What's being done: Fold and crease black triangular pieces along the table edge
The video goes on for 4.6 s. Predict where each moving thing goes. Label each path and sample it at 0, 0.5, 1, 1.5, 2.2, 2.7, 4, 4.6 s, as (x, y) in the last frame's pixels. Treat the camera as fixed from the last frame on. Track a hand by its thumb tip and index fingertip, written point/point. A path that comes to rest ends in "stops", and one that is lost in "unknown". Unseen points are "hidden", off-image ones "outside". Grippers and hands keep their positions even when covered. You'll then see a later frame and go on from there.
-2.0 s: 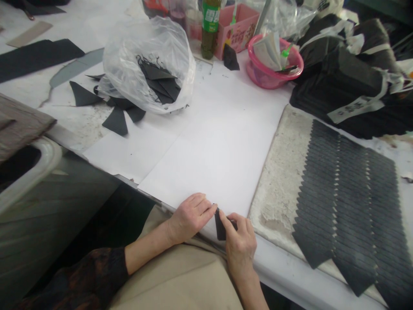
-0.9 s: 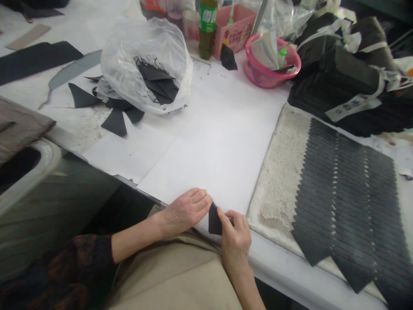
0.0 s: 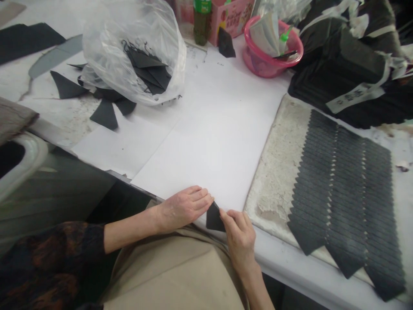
left hand: (205, 208)/(215, 204) (204, 208)/(216, 202) (205, 206)/(216, 201) (206, 208)/(216, 203) (209, 215)/(219, 207) (212, 218)/(223, 212) (218, 226)/(232, 221) (221, 228)/(234, 224)
right hand: (225, 219)/(220, 211) (225, 219)/(218, 209) (225, 216)/(220, 212) (229, 220)/(221, 211) (234, 228)/(227, 219) (237, 232)/(230, 224) (238, 233)/(233, 228) (239, 233)/(233, 229)

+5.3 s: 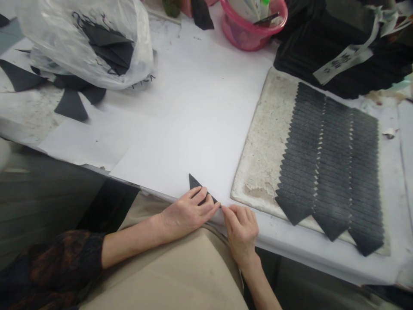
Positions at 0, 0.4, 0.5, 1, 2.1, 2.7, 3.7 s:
black triangular fabric piece: (202, 193) (201, 193) (201, 193) (202, 193) (203, 194) (207, 217) (211, 219)
left hand: (208, 209)/(221, 204) (208, 211)/(220, 205) (208, 211)/(220, 204) (206, 210)/(218, 205) (203, 208)/(211, 204) (213, 208)/(209, 215) (210, 210)/(196, 218)
right hand: (228, 212)/(222, 208) (228, 214)/(222, 208) (230, 216)/(222, 208) (232, 217)/(227, 210) (220, 209)/(222, 211) (224, 211)/(224, 210) (226, 203)/(222, 211)

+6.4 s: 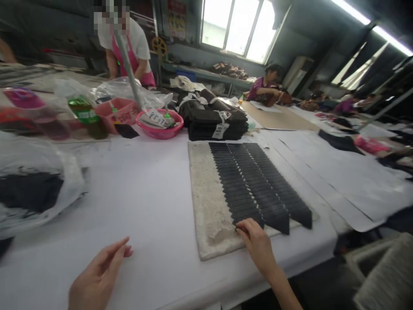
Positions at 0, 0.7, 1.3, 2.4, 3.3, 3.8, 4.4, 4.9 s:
black triangular fabric piece: (249, 222) (254, 226) (285, 220) (169, 282) (163, 288) stops
right hand: (239, 230)/(236, 231) (250, 229)/(248, 228) (306, 213)/(301, 215) (171, 273)/(172, 266) (177, 271)/(170, 272) stops

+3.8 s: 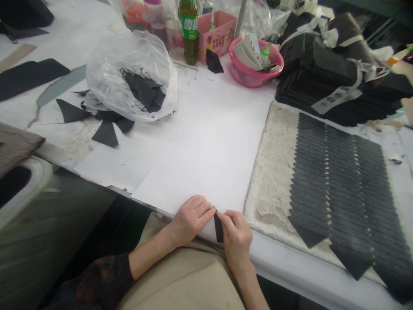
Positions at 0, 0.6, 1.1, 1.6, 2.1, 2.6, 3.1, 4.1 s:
black triangular fabric piece: (219, 226) (218, 227) (219, 226) (216, 223) (216, 223) (211, 215) (214, 216) (217, 215)
left hand: (211, 213)/(216, 211) (211, 214)/(216, 212) (211, 214)/(215, 211) (210, 209)/(214, 206) (209, 215)/(215, 210) (204, 207)/(212, 202) (203, 209)/(215, 203) (209, 217)/(220, 210)
right hand: (224, 218)/(218, 214) (223, 218)/(217, 213) (223, 217)/(217, 214) (222, 215)/(218, 215) (223, 221)/(218, 213) (217, 207)/(213, 202) (226, 219)/(221, 215) (234, 230)/(227, 222)

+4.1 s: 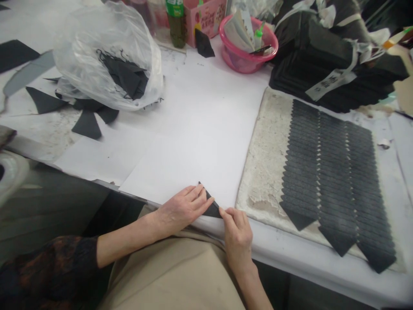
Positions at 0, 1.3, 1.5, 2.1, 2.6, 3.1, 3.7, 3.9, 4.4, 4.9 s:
left hand: (201, 206)/(213, 199) (214, 215)/(222, 209) (214, 217)/(223, 210) (218, 220)/(226, 214) stops
right hand: (226, 218)/(219, 210) (231, 222)/(227, 219) (231, 222)/(226, 219) (232, 223)/(228, 220) (232, 224)/(228, 222) (231, 225)/(227, 220) (234, 228)/(229, 218) (234, 228)/(229, 219) stops

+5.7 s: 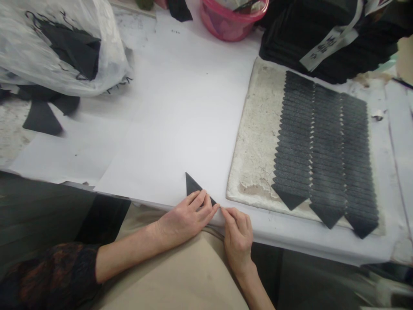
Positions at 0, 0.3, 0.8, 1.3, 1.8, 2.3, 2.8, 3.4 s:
black triangular fabric piece: (198, 191) (198, 191) (198, 192) (198, 192) (201, 211) (202, 221) (203, 222) (206, 217)
left hand: (205, 213)/(219, 205) (207, 214)/(220, 205) (205, 211)/(214, 203) (201, 210)/(210, 204) (209, 206)/(205, 209) (208, 208)/(203, 213) (210, 209)/(205, 214) (197, 210)/(190, 218)
right hand: (228, 219)/(222, 209) (227, 219)/(222, 209) (222, 209)/(222, 210) (221, 210)/(220, 214) (219, 214)/(220, 211) (221, 214)/(217, 214) (222, 210)/(218, 207) (230, 201)/(223, 206)

